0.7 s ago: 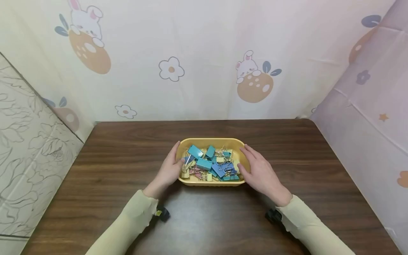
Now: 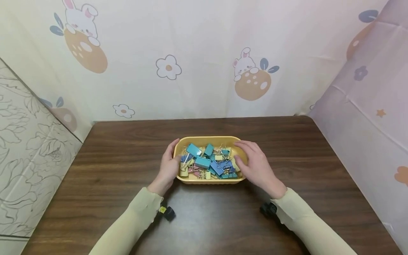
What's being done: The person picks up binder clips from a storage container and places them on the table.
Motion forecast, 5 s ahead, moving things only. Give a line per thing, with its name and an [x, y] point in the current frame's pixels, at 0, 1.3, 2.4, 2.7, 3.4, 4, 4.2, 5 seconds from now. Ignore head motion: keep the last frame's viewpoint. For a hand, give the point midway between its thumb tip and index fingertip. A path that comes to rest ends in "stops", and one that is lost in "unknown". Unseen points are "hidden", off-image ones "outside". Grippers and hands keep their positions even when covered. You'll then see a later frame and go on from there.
large teal binder clip: [203, 162] [203, 162] [203, 162] [206, 160] [247, 152] [256, 158] stops
right hand: [240, 152] [209, 164] [212, 163] [215, 161] [255, 154] [265, 160] [264, 162] [258, 151]

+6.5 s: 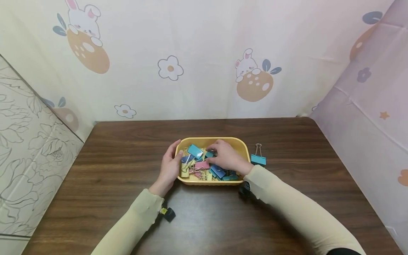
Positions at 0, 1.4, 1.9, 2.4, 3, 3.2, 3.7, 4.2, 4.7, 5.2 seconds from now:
medium teal binder clip: [210, 154] [249, 145] [271, 149] [273, 155] stops
right hand: [212, 156] [253, 145] [276, 150] [278, 155] [276, 157] [277, 155] [262, 146] [229, 165] [221, 172] [218, 171]

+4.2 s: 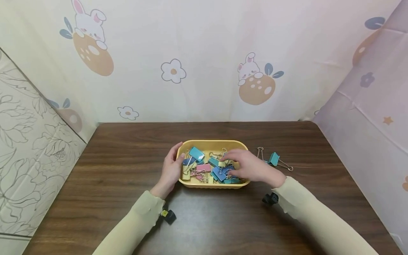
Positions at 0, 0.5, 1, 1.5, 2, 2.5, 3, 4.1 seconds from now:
large blue binder clip: [219, 174] [218, 173] [217, 172] [214, 167] [228, 156] [261, 152] [273, 157] hidden
right hand: [231, 168] [222, 174] [219, 174] [218, 167] [232, 157] [265, 153] [278, 158] [242, 153]

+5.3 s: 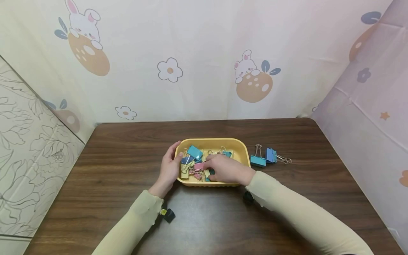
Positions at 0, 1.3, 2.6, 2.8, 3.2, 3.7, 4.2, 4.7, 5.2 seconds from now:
small yellow binder clip: [207, 173] [268, 169] [267, 174] stops
right hand: [211, 175] [274, 170] [251, 157] [239, 155] [216, 162] [210, 168] stops

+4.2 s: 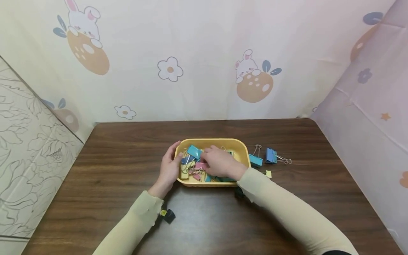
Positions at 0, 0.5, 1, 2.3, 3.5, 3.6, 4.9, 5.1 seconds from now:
large pink binder clip: [201, 166] [202, 165] [202, 166] [253, 157] [276, 167] stops
right hand: [209, 168] [209, 168] [209, 168] [264, 156] [286, 166] [286, 166] [223, 154] [212, 153]

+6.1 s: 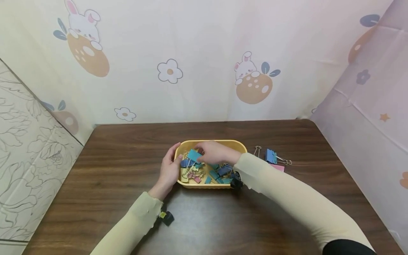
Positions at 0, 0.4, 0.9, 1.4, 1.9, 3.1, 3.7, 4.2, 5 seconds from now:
large teal binder clip: [194, 156] [194, 158] [193, 161] [201, 158] [239, 160] [269, 186] stops
right hand: [201, 156] [199, 156] [198, 161] [206, 159] [244, 158] [277, 183] [275, 172] [231, 148] [205, 152]

